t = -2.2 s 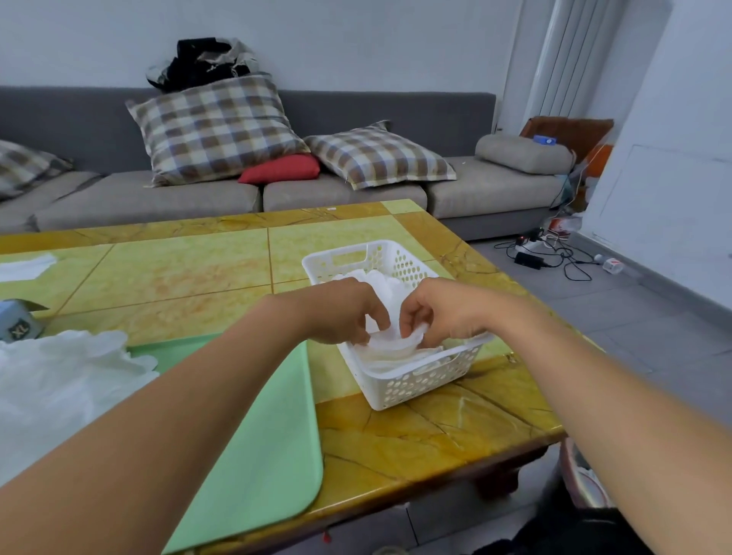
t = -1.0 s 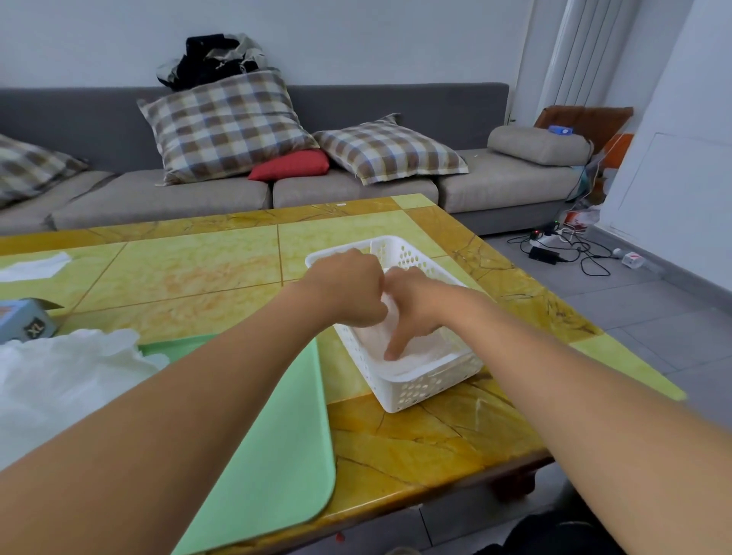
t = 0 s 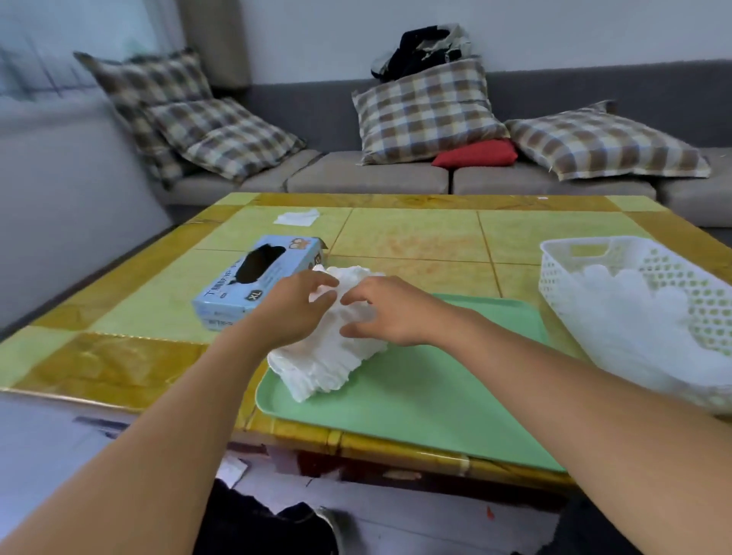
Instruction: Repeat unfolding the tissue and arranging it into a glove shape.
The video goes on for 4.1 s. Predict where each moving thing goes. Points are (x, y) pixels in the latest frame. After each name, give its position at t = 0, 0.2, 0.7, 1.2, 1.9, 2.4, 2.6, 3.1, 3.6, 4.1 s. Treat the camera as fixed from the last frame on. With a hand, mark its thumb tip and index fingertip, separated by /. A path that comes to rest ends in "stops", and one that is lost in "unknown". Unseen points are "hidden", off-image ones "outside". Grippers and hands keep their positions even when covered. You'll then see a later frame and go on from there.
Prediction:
white disposable glove: hidden hidden (337, 324) (412, 309) (466, 316) (466, 341) (479, 214) (473, 349) (470, 370) (469, 368)
left hand: (333, 293)/(338, 280) (330, 306)/(335, 275) (318, 351)/(341, 281) (333, 326)/(353, 281) (445, 271)/(440, 235) (442, 277)/(433, 274) (455, 200)/(443, 173) (434, 399)/(452, 389) (438, 346)/(429, 336) (438, 363)/(423, 342)
right hand: (341, 333)/(344, 305) (332, 355)/(344, 326) (378, 356)/(377, 356) (454, 290)/(443, 301) (475, 289)/(451, 289) (471, 284)/(464, 285) (502, 204)/(494, 205) (502, 386)/(493, 382) (462, 333)/(454, 328) (460, 363)/(471, 341)

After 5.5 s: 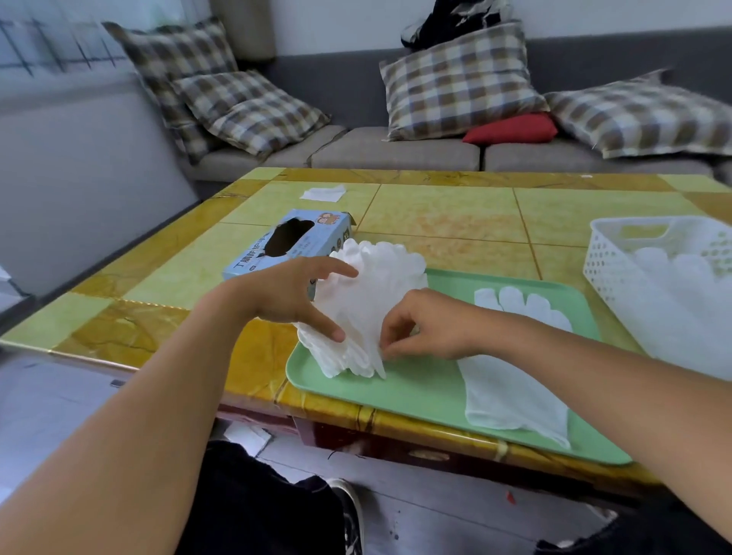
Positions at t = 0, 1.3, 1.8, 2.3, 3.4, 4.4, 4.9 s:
white disposable glove: (517, 372) (517, 372) (517, 372) (517, 372) (517, 372) (552, 345) (549, 280)
white disposable glove: (366, 309) (543, 283) (525, 311) (523, 306) (515, 344) (536, 338) (540, 276)
left hand: (345, 341)/(361, 276) (548, 224)/(555, 225) (517, 232)/(522, 234) (497, 334)/(498, 330) (480, 394)/(478, 389) (543, 380)/(513, 338) (544, 164)/(544, 201)
right hand: (382, 359)/(382, 350) (572, 242)/(539, 248) (548, 239)/(536, 245) (534, 337)/(552, 341) (557, 401)/(549, 402) (553, 348)/(556, 348) (583, 211)/(522, 227)

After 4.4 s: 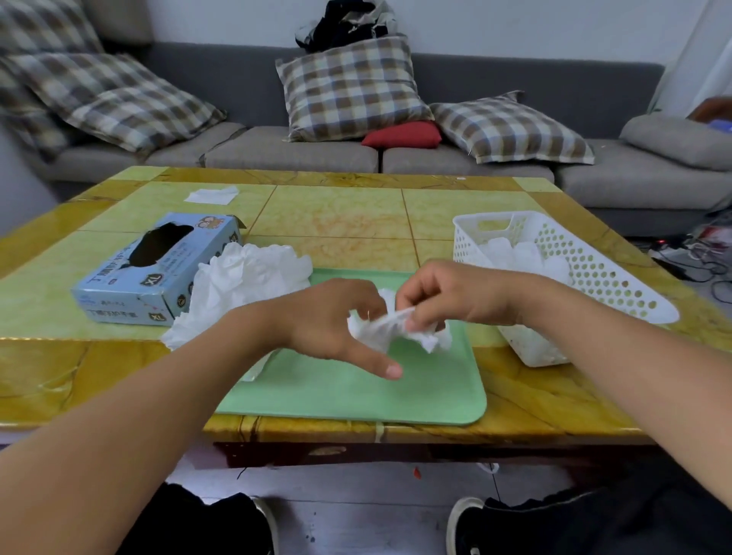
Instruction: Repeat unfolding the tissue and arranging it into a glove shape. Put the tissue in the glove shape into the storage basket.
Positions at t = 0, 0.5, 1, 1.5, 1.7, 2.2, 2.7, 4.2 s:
white disposable glove: (398, 328) (396, 258) (441, 224) (610, 202) (706, 201) (620, 153) (595, 274) (560, 289)
white disposable glove: (396, 324) (401, 255) (441, 223) (597, 204) (683, 203) (607, 154) (581, 276) (555, 291)
left hand: (399, 360)/(383, 326) (387, 167)/(392, 200) (397, 144)/(410, 177) (507, 105)/(523, 127) (566, 105)/(573, 134) (552, 147)/(537, 171) (534, 301)/(540, 301) (523, 264)/(501, 278)
right hand: (408, 331)/(412, 331) (414, 209)/(381, 224) (452, 175)/(433, 178) (595, 92)/(571, 100) (656, 88)/(632, 94) (600, 149)/(591, 144) (580, 317)/(576, 304) (530, 292)/(513, 248)

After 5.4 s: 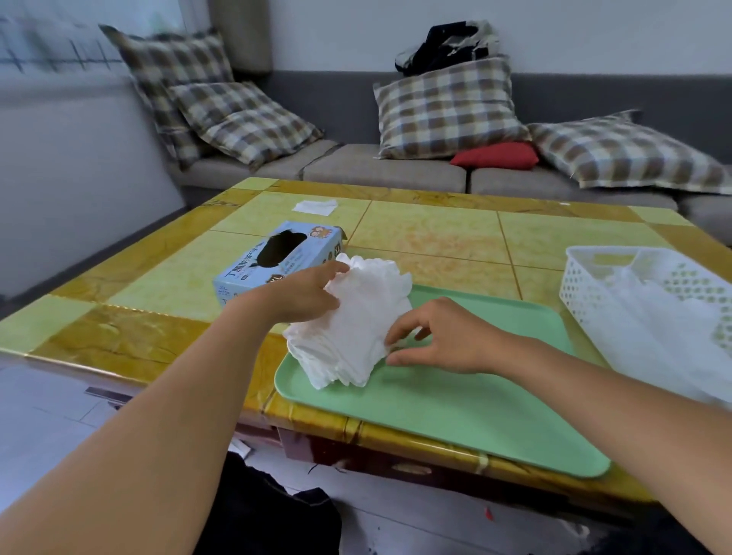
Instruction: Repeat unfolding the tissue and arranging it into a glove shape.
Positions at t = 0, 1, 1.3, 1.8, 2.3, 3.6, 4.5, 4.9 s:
white disposable glove: (357, 320) (463, 310) (497, 297) (494, 339) (533, 245) (495, 368) (506, 353) (505, 399)
left hand: (334, 298)/(349, 270) (467, 273)/(465, 268) (477, 230)/(491, 238) (496, 267)/(491, 273) (504, 249)/(491, 251) (434, 328)/(425, 336) (463, 396)/(458, 389) (376, 290)/(374, 289)
right hand: (385, 359)/(381, 343) (481, 257)/(457, 262) (525, 241)/(492, 253) (522, 279)/(503, 277) (547, 252)/(545, 241) (548, 331)/(544, 324) (490, 435)/(494, 425) (410, 334)/(419, 333)

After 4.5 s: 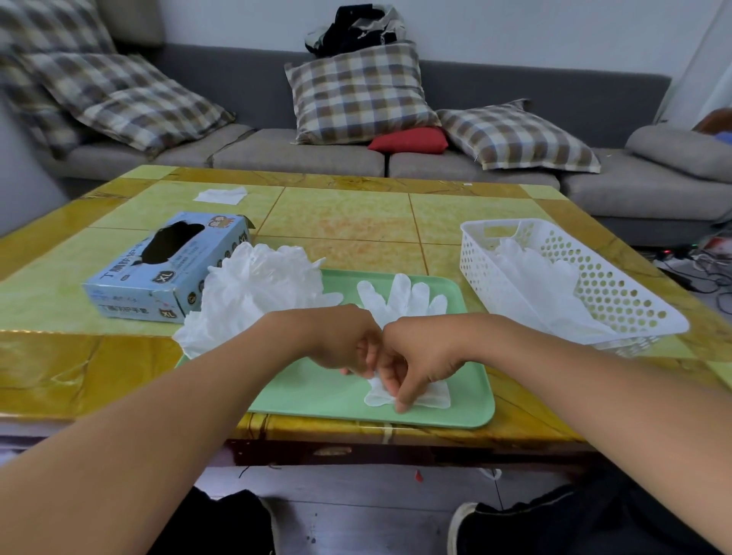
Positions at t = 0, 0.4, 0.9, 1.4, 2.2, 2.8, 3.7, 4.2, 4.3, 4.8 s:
white disposable glove: (403, 326) (401, 369) stops
white disposable glove: hidden hidden (246, 317) (313, 303) (389, 264) (421, 192) (405, 334) (398, 349) (398, 349) (398, 356)
left hand: (371, 372)/(367, 367) (276, 278)/(274, 277) (208, 365)/(232, 300) (217, 350)/(233, 286) (384, 195)/(393, 200) (393, 154)/(401, 159) (381, 371)/(388, 369) (375, 320)/(364, 306) (364, 322)/(358, 311) (370, 342)/(374, 324)
right hand: (395, 405)/(398, 395) (310, 319)/(322, 316) (261, 340)/(263, 337) (328, 280)/(304, 284) (426, 208)/(407, 214) (442, 168)/(435, 164) (438, 378)/(434, 375) (415, 301)/(414, 295) (408, 308)/(399, 294) (434, 361)/(413, 348)

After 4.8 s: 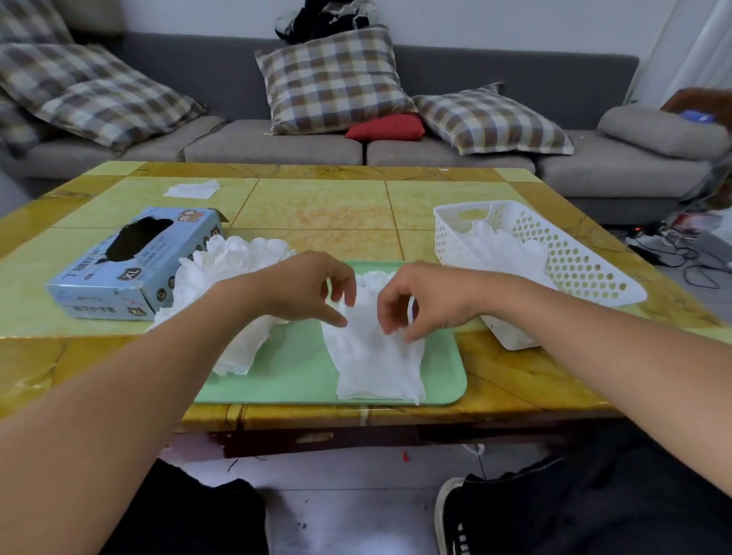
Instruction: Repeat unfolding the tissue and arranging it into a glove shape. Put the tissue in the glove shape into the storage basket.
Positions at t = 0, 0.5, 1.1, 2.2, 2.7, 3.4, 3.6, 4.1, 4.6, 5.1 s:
white disposable glove: (375, 349) (376, 338) (422, 266) (450, 243) (434, 244) (484, 217) (561, 217) (557, 101) (527, 262) (536, 277)
white disposable glove: (373, 340) (375, 331) (421, 265) (446, 240) (432, 242) (482, 215) (559, 215) (556, 99) (526, 260) (537, 274)
left hand: (345, 329)/(349, 310) (334, 393)/(359, 356) (413, 185)/(394, 162) (413, 164)/(433, 184) (427, 179)/(438, 182) (467, 140)/(456, 165) (530, 122)/(529, 135) (553, 55)/(547, 71) (515, 283)/(516, 278) (536, 247)/(511, 253)
right hand: (409, 343)/(387, 332) (400, 359)/(401, 352) (446, 182)/(421, 196) (477, 156)/(437, 166) (473, 153)/(428, 167) (510, 144)/(485, 138) (582, 131)/(551, 118) (601, 64)/(607, 53) (549, 297)/(546, 283) (541, 249)/(540, 237)

